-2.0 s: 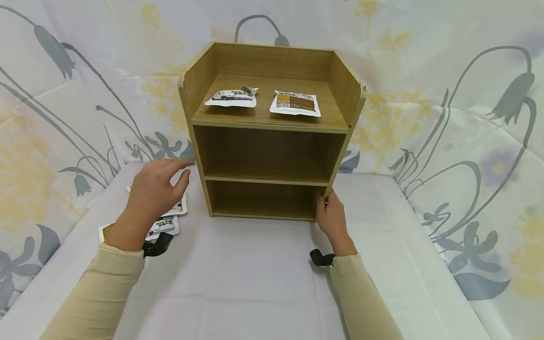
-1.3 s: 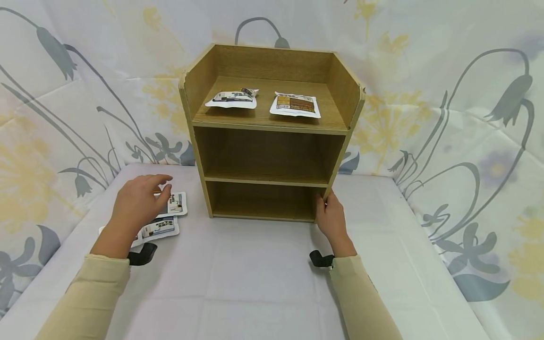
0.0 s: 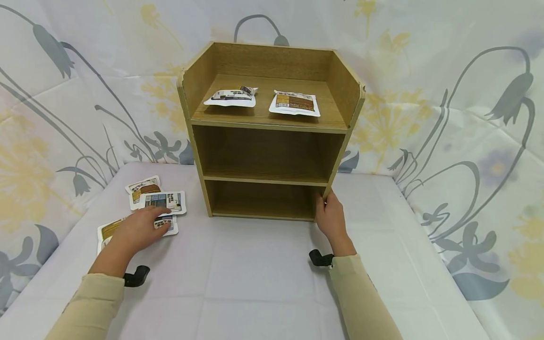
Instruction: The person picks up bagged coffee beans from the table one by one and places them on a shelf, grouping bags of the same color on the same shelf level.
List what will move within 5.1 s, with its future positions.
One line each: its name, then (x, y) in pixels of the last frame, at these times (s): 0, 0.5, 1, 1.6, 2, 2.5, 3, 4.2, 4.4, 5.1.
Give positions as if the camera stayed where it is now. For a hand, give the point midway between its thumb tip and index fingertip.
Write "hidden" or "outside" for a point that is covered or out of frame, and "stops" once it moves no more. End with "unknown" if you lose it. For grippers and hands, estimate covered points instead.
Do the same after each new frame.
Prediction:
blue and white coffee bag: (162, 227) (162, 226) (163, 225) (162, 222) (166, 218) (168, 220) (174, 217) (194, 207) (199, 202) (215, 185)
left hand: (174, 218) (175, 227) (173, 229) (171, 224) (172, 223) (170, 218) (173, 211) (189, 199) (192, 195) (201, 180)

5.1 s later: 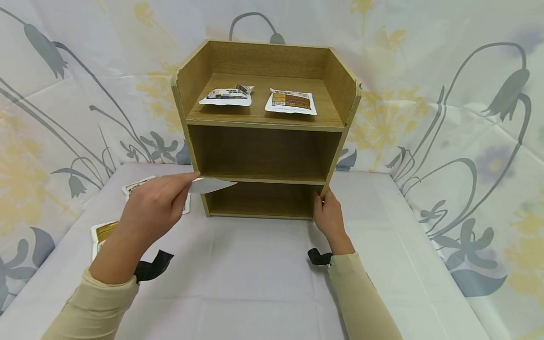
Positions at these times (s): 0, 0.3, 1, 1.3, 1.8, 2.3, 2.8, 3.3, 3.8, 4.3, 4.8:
blue and white coffee bag: (209, 185) (216, 177) (225, 169) (228, 168) (231, 168) (234, 163) (234, 158) stops
left hand: (196, 180) (204, 173) (216, 162) (219, 164) (234, 176) (241, 176) (243, 172) (242, 169) (241, 170) (236, 174) (226, 179)

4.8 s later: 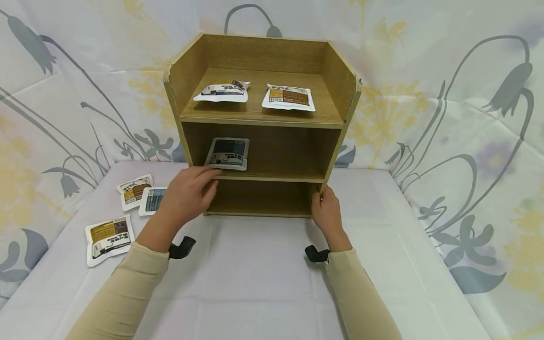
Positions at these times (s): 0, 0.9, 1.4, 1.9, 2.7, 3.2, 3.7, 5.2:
blue and white coffee bag: (156, 200) (156, 200) (156, 200) (156, 200) (165, 197) (166, 197) (166, 197) (182, 191)
left hand: (222, 178) (199, 185) (193, 187) (190, 190) (188, 192) (187, 198) (187, 199) (182, 196)

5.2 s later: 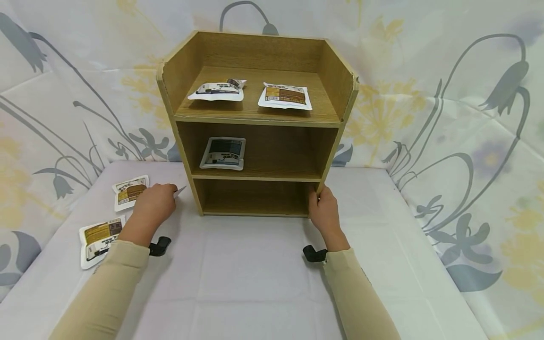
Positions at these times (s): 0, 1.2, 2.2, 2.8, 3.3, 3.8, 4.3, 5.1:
blue and white coffee bag: (175, 193) (174, 202) (198, 195) (216, 188) (236, 180) (250, 175) (261, 171) (271, 173)
left hand: (178, 197) (177, 196) (195, 189) (212, 182) (230, 178) (240, 173) (253, 170) (272, 179)

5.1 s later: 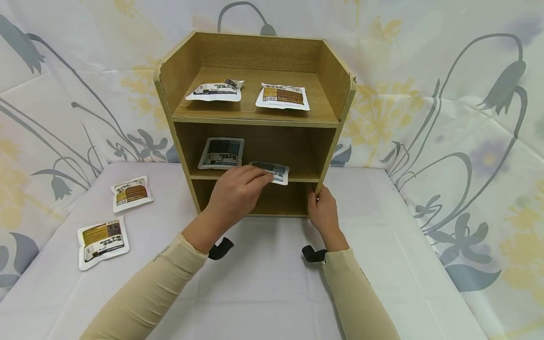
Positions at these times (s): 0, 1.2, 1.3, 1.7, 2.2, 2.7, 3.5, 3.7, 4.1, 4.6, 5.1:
blue and white coffee bag: (269, 173) (270, 161) (270, 161) (273, 157) stops
left hand: (270, 179) (274, 175) (275, 173) (277, 171) (279, 170) (276, 172) (262, 182) (259, 184) (250, 189) (236, 194) (219, 197)

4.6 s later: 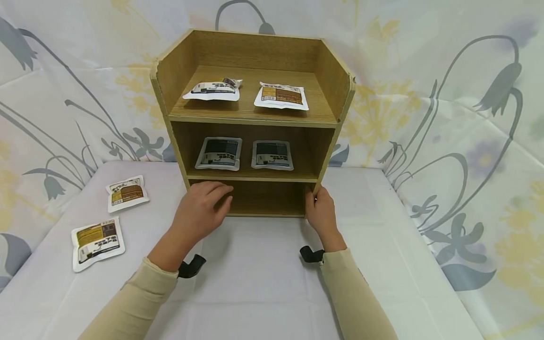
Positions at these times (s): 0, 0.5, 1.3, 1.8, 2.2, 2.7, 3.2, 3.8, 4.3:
left hand: (234, 194) (217, 197) (187, 201) (169, 208) (157, 217) (147, 226) (139, 236) (131, 241) (118, 242)

